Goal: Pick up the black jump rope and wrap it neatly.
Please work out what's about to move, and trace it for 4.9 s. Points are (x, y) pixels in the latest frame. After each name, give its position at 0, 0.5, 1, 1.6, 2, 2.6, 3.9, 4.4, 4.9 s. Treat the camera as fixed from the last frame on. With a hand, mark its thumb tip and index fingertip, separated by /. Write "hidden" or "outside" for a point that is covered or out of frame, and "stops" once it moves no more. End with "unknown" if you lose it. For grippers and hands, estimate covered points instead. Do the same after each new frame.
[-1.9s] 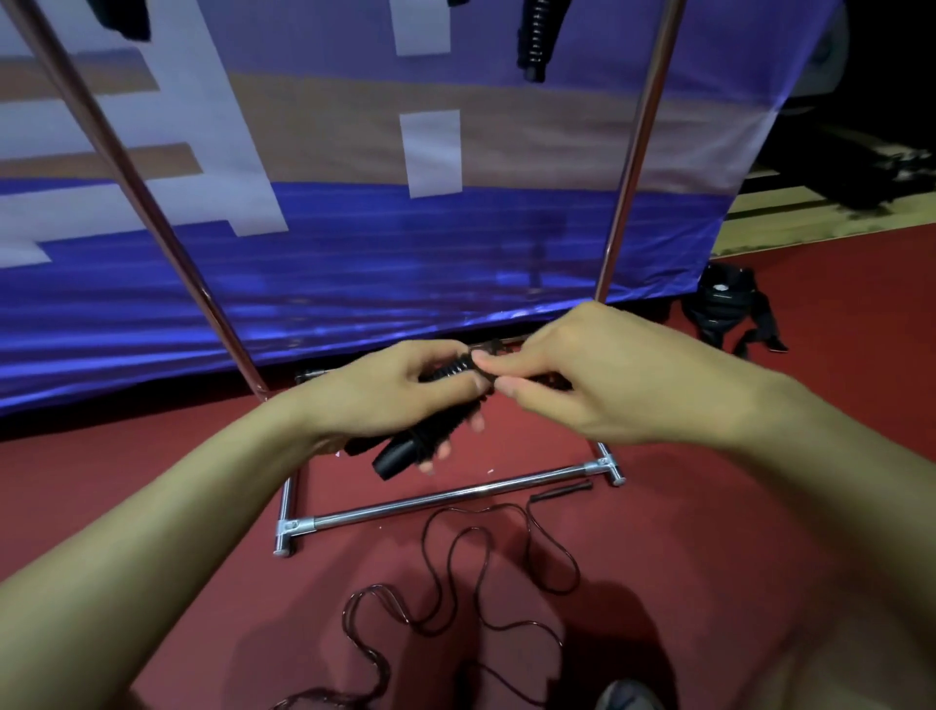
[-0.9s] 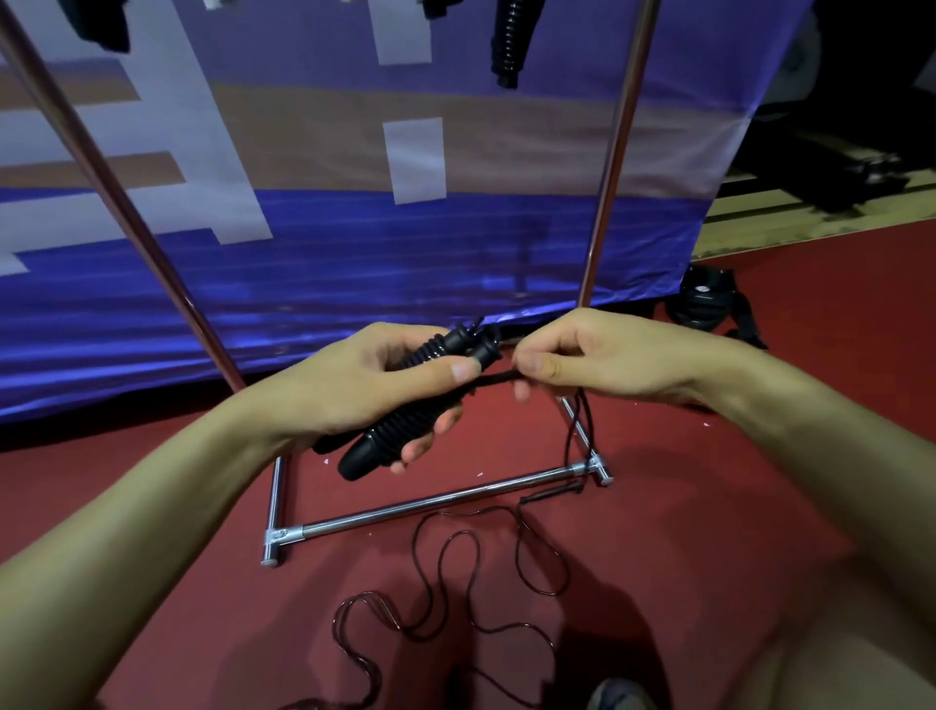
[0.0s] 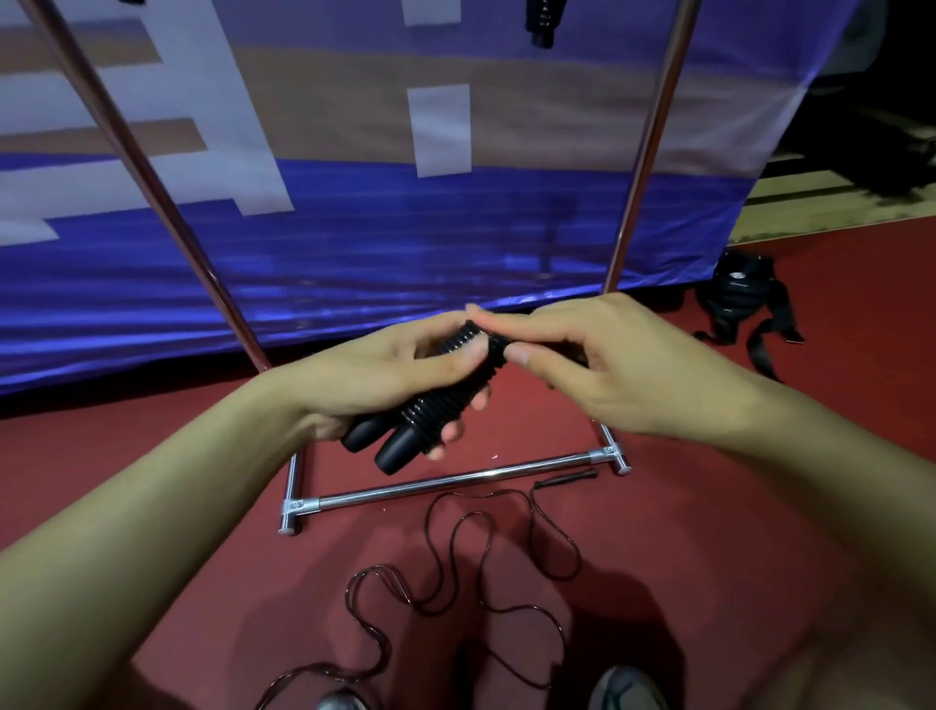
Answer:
black jump rope: (434, 401) (438, 370) (458, 443) (455, 404) (442, 383) (436, 384) (451, 395) (462, 377) (466, 371)
left hand: (498, 342)/(508, 361) (487, 287)/(490, 332) (539, 427)/(502, 449) (510, 348)/(515, 365) (484, 318)/(497, 330) (474, 304)/(482, 298) (496, 332)/(478, 317) (502, 361)/(476, 331) (496, 376)/(480, 332)
right hand: (509, 347)/(467, 303) (527, 334)/(512, 396) (501, 370)/(515, 379) (549, 273)/(528, 274) (593, 196)/(516, 229) (530, 275)/(517, 329) (529, 308)/(525, 318) (511, 337)/(512, 328) (503, 339)/(502, 343)

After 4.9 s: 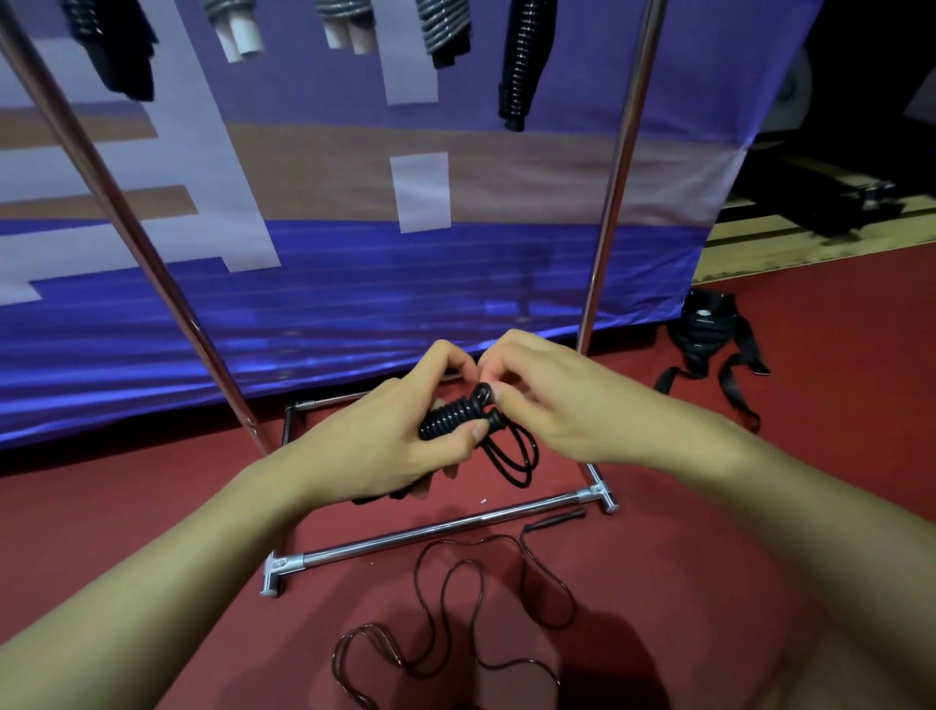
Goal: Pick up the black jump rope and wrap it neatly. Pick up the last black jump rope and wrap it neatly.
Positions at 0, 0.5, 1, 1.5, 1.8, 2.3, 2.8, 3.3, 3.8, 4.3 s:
black jump rope: (453, 419) (426, 350) (406, 252) (611, 32) outside (600, 39) stops
black jump rope: (448, 615) (448, 615) (448, 615) (448, 615) (448, 615) (448, 615) (448, 615) (448, 615) (483, 506) (412, 467)
left hand: (484, 428)/(467, 387) (452, 346)/(484, 317) (436, 177)/(463, 163) outside outside outside (458, 463)/(458, 466) (420, 572)/(425, 580) (454, 559)/(454, 573) (477, 372)/(477, 407)
right hand: (489, 392)/(488, 395) (605, 240)/(606, 239) outside outside outside outside (580, 423)/(567, 424) (569, 547)/(550, 526) (546, 543)/(560, 537) (455, 414)/(481, 437)

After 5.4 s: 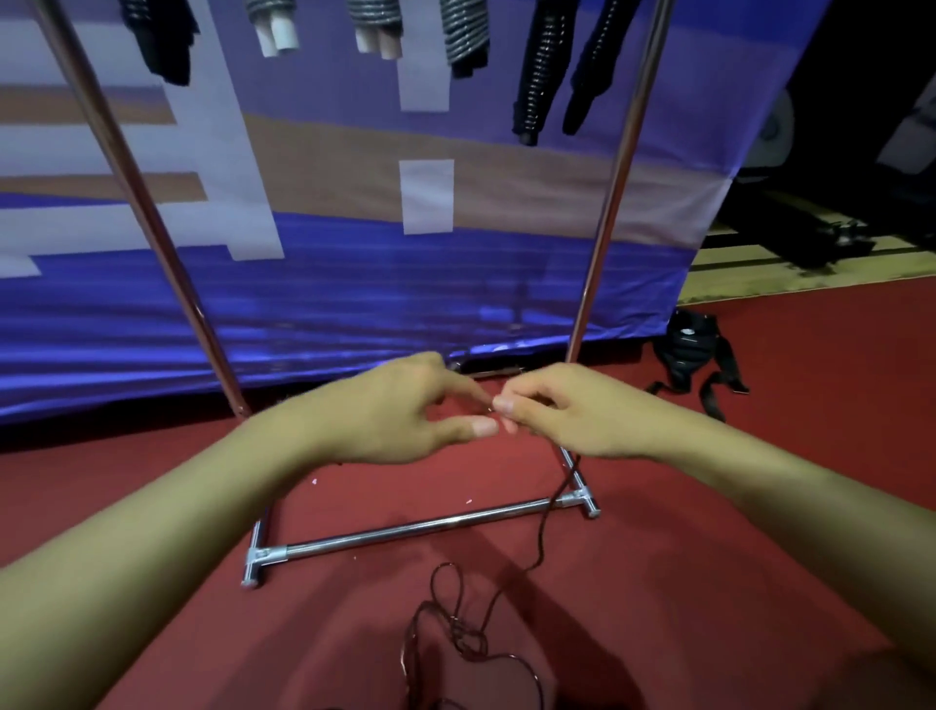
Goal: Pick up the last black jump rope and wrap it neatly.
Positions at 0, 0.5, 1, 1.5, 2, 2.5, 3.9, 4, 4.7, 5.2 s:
black jump rope: (490, 417) (421, 439) (454, 428) (439, 406) (462, 423) (455, 419) (460, 427) (434, 388) (392, 380) (383, 373)
left hand: (489, 423)/(488, 409) (422, 451)/(422, 395) (444, 450)/(457, 394) (388, 420)/(387, 403) (443, 408)/(429, 430) (441, 408)/(433, 369) (490, 422)/(474, 428) (434, 392)/(405, 407) (345, 365)/(356, 346) (358, 373)/(354, 393)
right hand: (494, 401)/(519, 435) (489, 422)/(513, 459) (513, 422)/(541, 456) (537, 415)/(567, 445) (498, 399)/(538, 435) (501, 446)/(537, 476) (481, 393)/(516, 432) (512, 391)/(554, 426) (548, 403)/(585, 432) (535, 380)/(573, 414)

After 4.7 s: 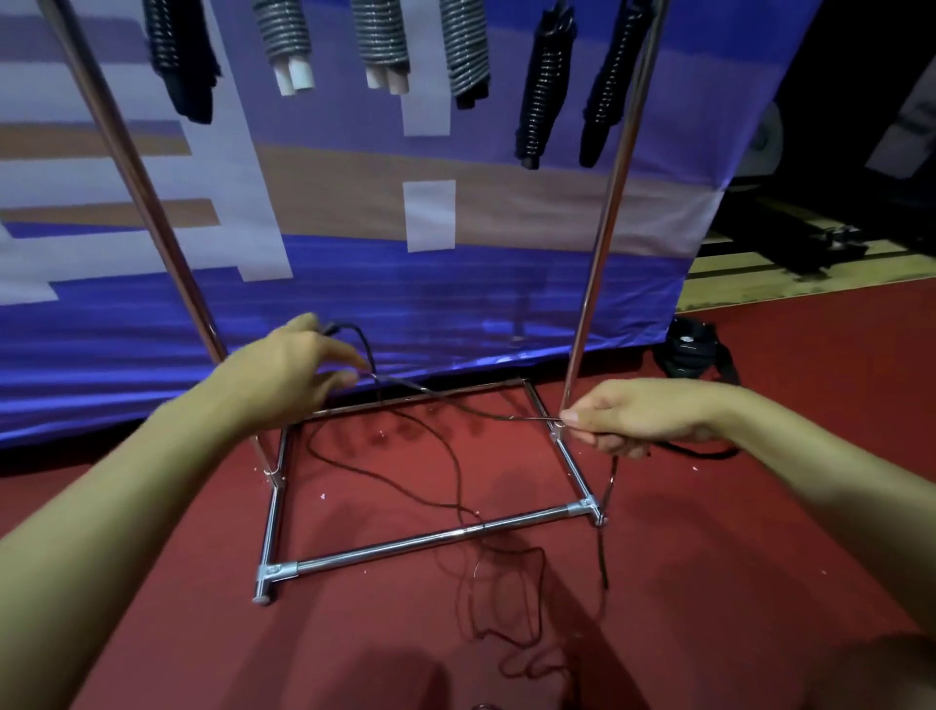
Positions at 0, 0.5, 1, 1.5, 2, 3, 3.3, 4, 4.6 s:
black jump rope: (417, 395) (416, 389) (428, 384) (440, 384) (447, 363) (494, 397) (466, 389) (523, 423) (517, 427)
left hand: (359, 381)/(368, 362) (371, 388)/(368, 408) (398, 383)/(379, 395) (431, 381)/(419, 400) (432, 358)/(423, 373) (510, 413)/(483, 429) (430, 376)/(413, 405) (544, 374)/(541, 389) (545, 372)/(545, 377)
right hand: (554, 413)/(591, 440) (542, 391)/(579, 423) (518, 387)/(551, 414) (507, 383)/(545, 412) (514, 381)/(557, 420) (498, 397)/(543, 427) (531, 409)/(576, 419) (551, 301)/(544, 294) (544, 303)/(537, 306)

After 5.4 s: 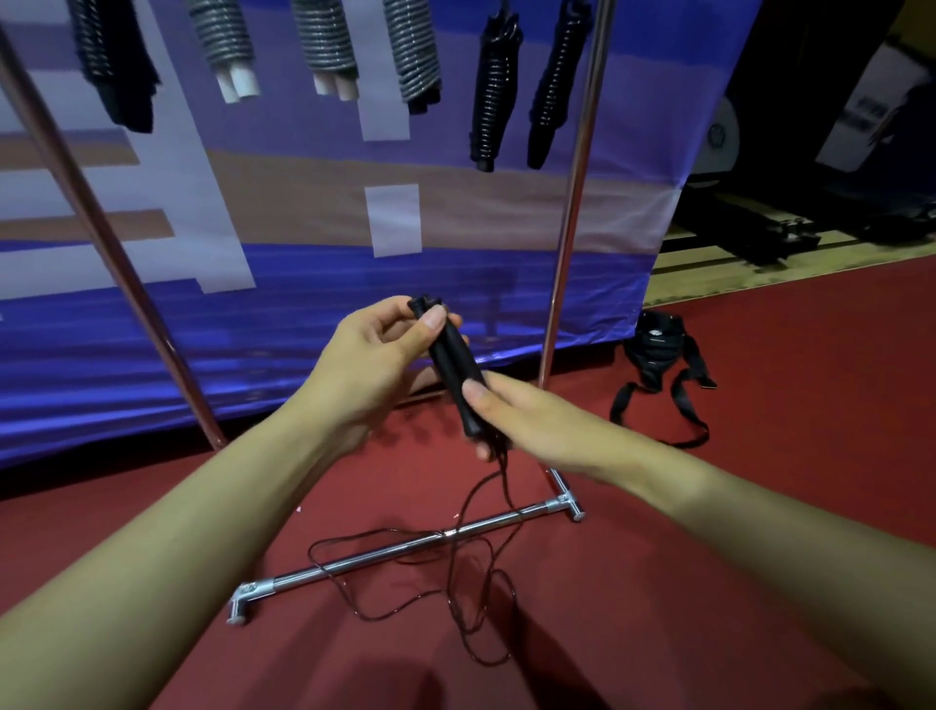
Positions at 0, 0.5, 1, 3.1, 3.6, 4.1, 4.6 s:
black jump rope: (458, 369) (435, 396) (448, 492) (452, 425) (420, 407) (460, 489) (469, 493)
left hand: (438, 315)/(450, 322) (398, 362)/(371, 377) (495, 518)/(453, 535) (483, 454)/(458, 475) (444, 425)/(415, 428) (481, 517)/(458, 523) (494, 524)/(460, 565)
right hand: (461, 385)/(454, 406) (458, 411)/(468, 444) (458, 483)/(494, 509) unknown

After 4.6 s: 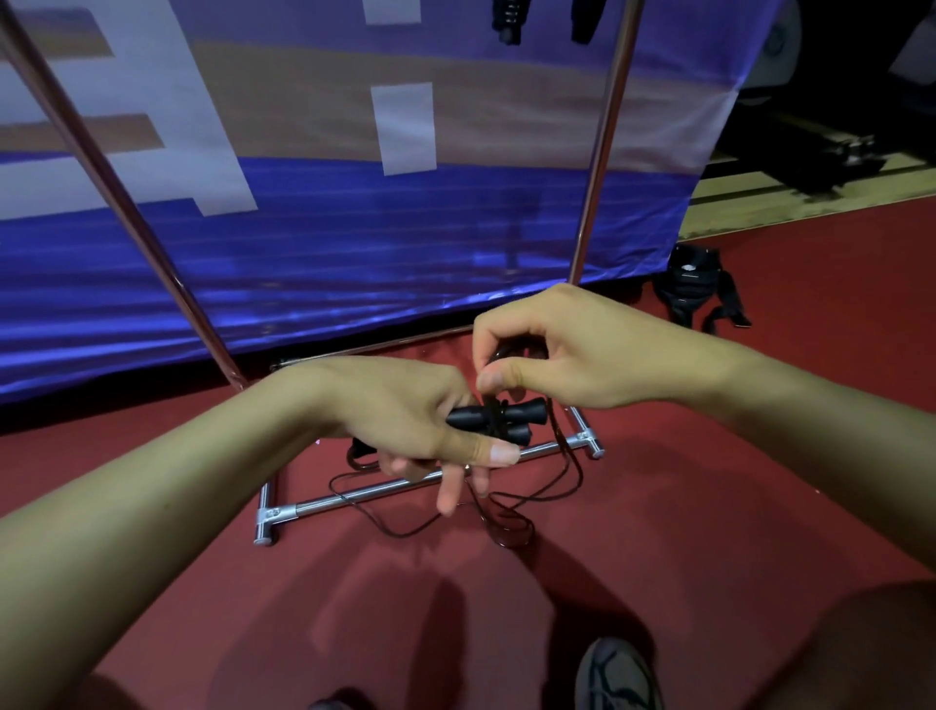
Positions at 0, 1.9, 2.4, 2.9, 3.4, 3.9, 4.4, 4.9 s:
black jump rope: (491, 419) (478, 384) (500, 400) (494, 390) (494, 408) (474, 318) (470, 283) (478, 282)
left hand: (519, 452)/(481, 494) (527, 414)/(495, 419) unknown

